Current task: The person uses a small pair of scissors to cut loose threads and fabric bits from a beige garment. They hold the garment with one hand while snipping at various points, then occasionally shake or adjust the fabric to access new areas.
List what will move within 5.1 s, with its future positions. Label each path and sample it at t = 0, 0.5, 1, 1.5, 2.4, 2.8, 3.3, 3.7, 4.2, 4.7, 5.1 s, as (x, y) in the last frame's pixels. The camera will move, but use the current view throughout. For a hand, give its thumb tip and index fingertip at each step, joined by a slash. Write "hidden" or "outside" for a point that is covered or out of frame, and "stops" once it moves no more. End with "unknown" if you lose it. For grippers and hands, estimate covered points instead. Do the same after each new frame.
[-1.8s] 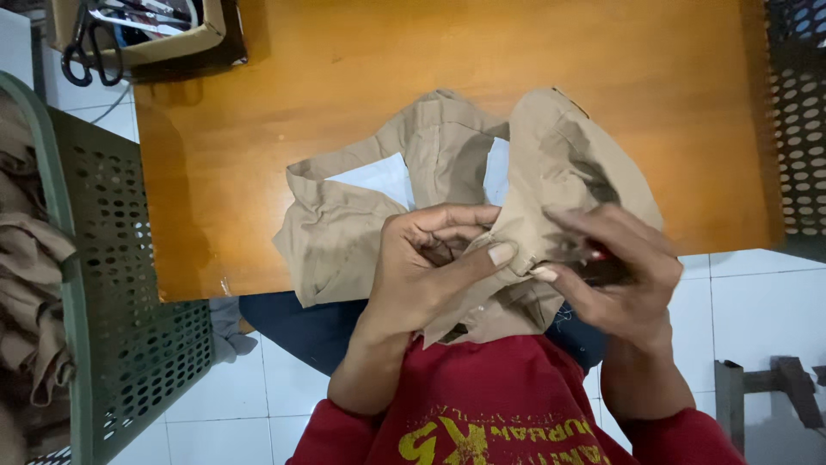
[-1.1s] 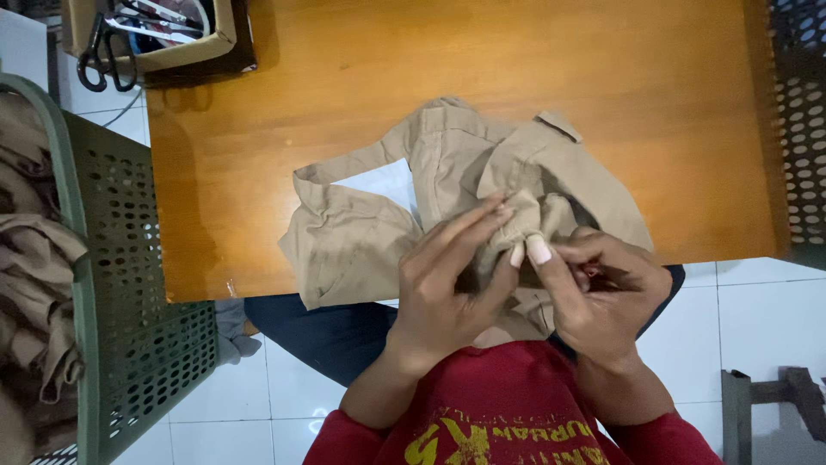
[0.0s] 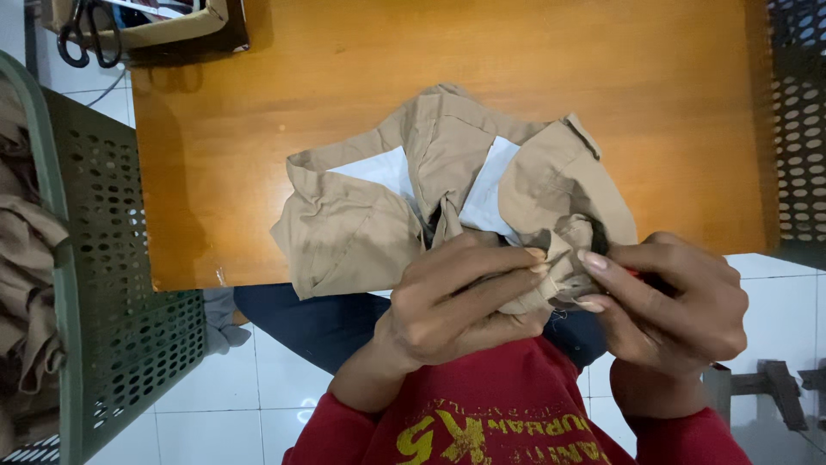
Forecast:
beige shorts: (462, 204) (460, 205) (462, 205) (463, 203) (464, 201) (464, 201) (463, 208) (460, 220) (460, 223) (465, 231) (466, 221)
small red thread snips: (596, 283) (595, 282) (590, 286) (586, 287) (582, 291) (582, 291) (631, 171) (603, 166) (647, 168) (622, 172) (590, 268)
left hand: (555, 306)/(538, 278) (543, 313)/(535, 278) (548, 309)/(532, 275) (546, 305)/(531, 277) (547, 311)/(534, 277) (547, 301)/(535, 278) (507, 285)/(507, 257) (438, 256)/(411, 248) (391, 226)/(415, 196) (491, 198)/(460, 232) (506, 212)/(504, 215)
right hand: (588, 297)/(593, 261) (583, 293)/(592, 262) (584, 287)/(588, 267) (586, 293)/(587, 267) (585, 296)/(584, 269) (586, 296)/(586, 271) (573, 172)/(600, 122) (560, 162)/(568, 170) (593, 151)/(597, 172) (577, 148)/(585, 169) (531, 249)/(539, 236)

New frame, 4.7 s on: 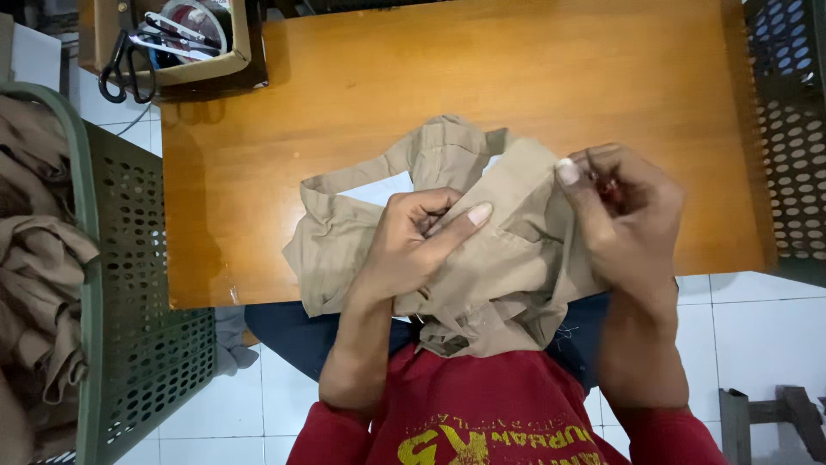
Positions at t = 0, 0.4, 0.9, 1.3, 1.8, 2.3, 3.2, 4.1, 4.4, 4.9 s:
beige shorts: (465, 243) (465, 233) (455, 218) stops
small red thread snips: (607, 187) (580, 275) (595, 269) (589, 285) (603, 317) (573, 321) (576, 288) (580, 283) (580, 280) (596, 281)
left hand: (486, 211)/(459, 243) (501, 224)/(499, 227) (533, 272)/(511, 207) (532, 279)/(530, 244) (533, 275)/(539, 263) (520, 272)/(527, 261) (548, 285)/(536, 256) (548, 282)/(541, 253) (544, 277)/(541, 250) (539, 270)/(539, 251)
right hand: (565, 167)/(573, 186) (526, 259)/(532, 246) (543, 248)/(544, 247) (550, 261)/(556, 263) (549, 292)/(564, 265) (552, 291)/(551, 266) (585, 300)/(594, 272) (592, 291)/(600, 271) (590, 289)/(598, 272) (602, 295)/(615, 265)

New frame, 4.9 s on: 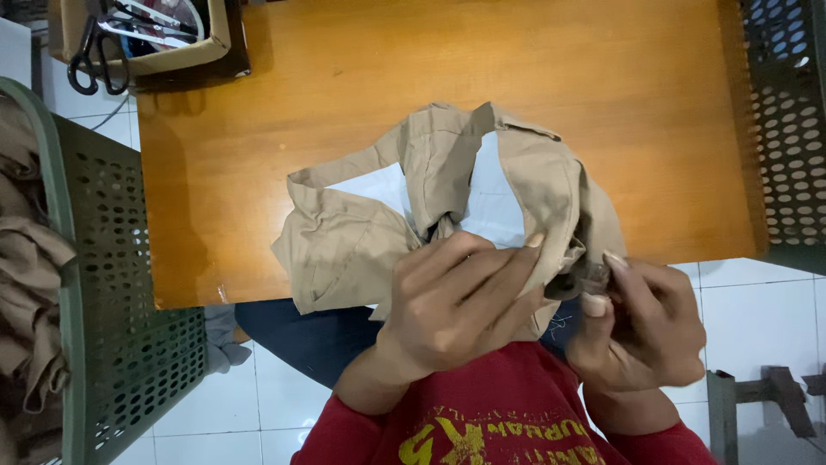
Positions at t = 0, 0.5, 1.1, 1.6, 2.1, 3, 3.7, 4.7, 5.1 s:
beige shorts: (449, 213) (461, 225) (454, 231) (450, 234) (453, 241) (468, 209) (435, 199) (435, 232) (435, 230)
small red thread snips: (595, 278) (594, 281) (544, 314) (581, 277) (615, 276) (647, 241) (705, 123) (551, 268) (529, 227)
left hand: (538, 271)/(538, 251) (524, 274)/(500, 196) (503, 251)/(521, 235) (486, 257)/(503, 259) (472, 225)/(440, 240) (384, 118)/(392, 91) (238, 62)/outside (406, 217)/(423, 168) (446, 240)/(465, 187)
right hand: (601, 292)/(614, 261) (558, 257)/(564, 266) (524, 297)/(513, 304) (530, 243)/(542, 230) (571, 246)/(581, 268) (624, 195)/(635, 194) (627, 109)/(629, 109) (504, 285)/(504, 281) (495, 204)/(490, 213)

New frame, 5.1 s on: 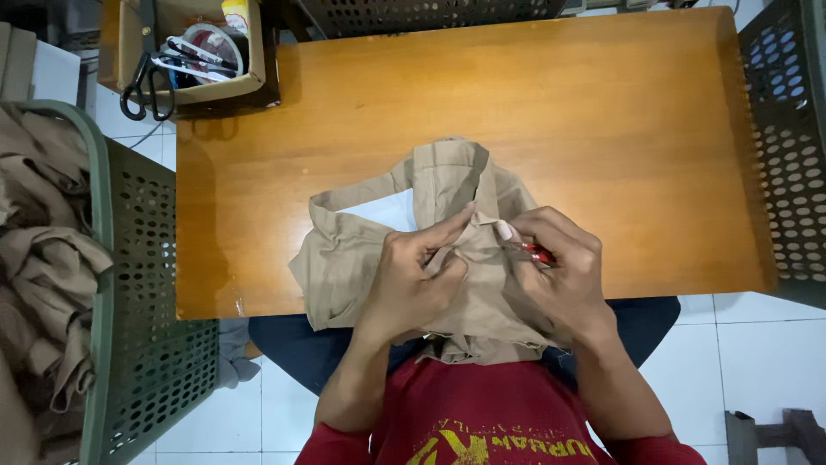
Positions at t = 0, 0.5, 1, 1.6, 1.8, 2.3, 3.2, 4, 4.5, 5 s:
beige shorts: (445, 252) (450, 252) (455, 254) (456, 250) (454, 250) (453, 247) (456, 274) (445, 280) (441, 212) (515, 155)
small red thread snips: (534, 252) (566, 260) (569, 264) (555, 276) (542, 280) (516, 279) (526, 230) (550, 222) (604, 175) outside
left hand: (456, 262)/(475, 214) (502, 276)/(496, 216) (487, 267)/(492, 231) (484, 261)/(485, 224) (480, 262)/(480, 226) (468, 256)/(456, 287) (447, 366)/(419, 369) (415, 262)/(400, 260) (364, 161)/(380, 180) (361, 108)/(355, 109)
right hand: (503, 230)/(498, 238) (523, 232)/(513, 249) (528, 237)/(524, 243) (515, 249)/(521, 250) (508, 255)/(515, 258) (470, 277)/(486, 254) (485, 229)/(493, 220) (498, 219)/(508, 206) (556, 155)/(562, 149) (782, 50)/(784, 57)

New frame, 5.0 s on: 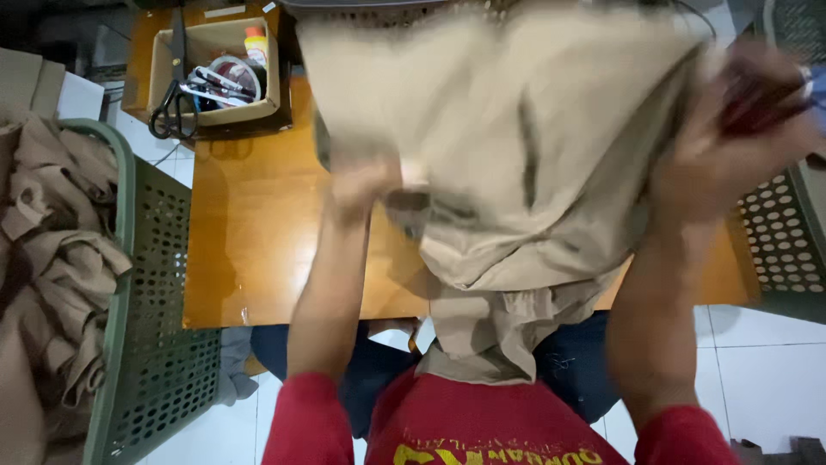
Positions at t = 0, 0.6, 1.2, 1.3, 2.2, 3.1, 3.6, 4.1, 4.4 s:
beige shorts: (503, 161) (502, 221) (509, 213) (507, 215) (508, 219) (503, 221) (501, 215) stops
small red thread snips: (755, 103) (642, 239) (491, 245) (494, 247) (477, 289) (452, 317) (466, 306) (483, 304) (486, 304)
left hand: (368, 124)/(363, 125) (419, 233)/(411, 201) (445, 241)/(452, 246) (450, 236)/(455, 250) (446, 241)/(449, 232) (419, 256)/(430, 256) (423, 254)/(429, 245) (437, 251)/(436, 245) (450, 262)/(451, 258)
right hand: (714, 69)/(716, 75) (592, 228)/(598, 243) (455, 231)/(455, 225) (458, 236)/(462, 232) (449, 264)/(459, 245) (442, 286)/(437, 281) (445, 273)/(449, 268) (468, 271)/(465, 268) (464, 276)/(466, 268)

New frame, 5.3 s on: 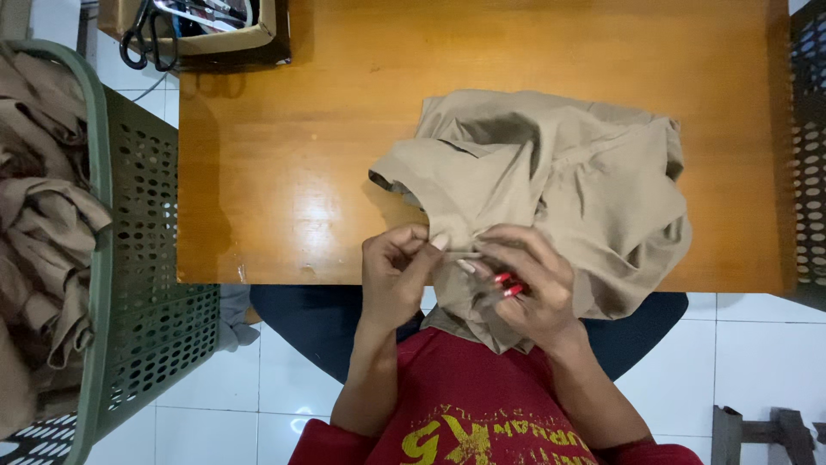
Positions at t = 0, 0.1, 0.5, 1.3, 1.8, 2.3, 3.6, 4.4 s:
beige shorts: (542, 203) (542, 203) (542, 203) (538, 206) (516, 180) (541, 223) (536, 216) (537, 218)
small red thread snips: (501, 287) (497, 293) (514, 274) (599, 322) (526, 339) (582, 255) (573, 262) (592, 294)
left hand: (442, 237)/(446, 254) (435, 227)/(440, 236) (471, 255)/(472, 275) (402, 183)/(404, 179) outside (498, 212)/(503, 187) (494, 254)/(489, 244) (489, 284)/(494, 283)
right hand: (470, 261)/(474, 248) (468, 268)/(461, 264) (475, 268)/(485, 231) (550, 316)/(546, 311) (461, 342)/(462, 328) (521, 226)/(548, 183) (520, 220)/(527, 219) (526, 263)/(511, 257)

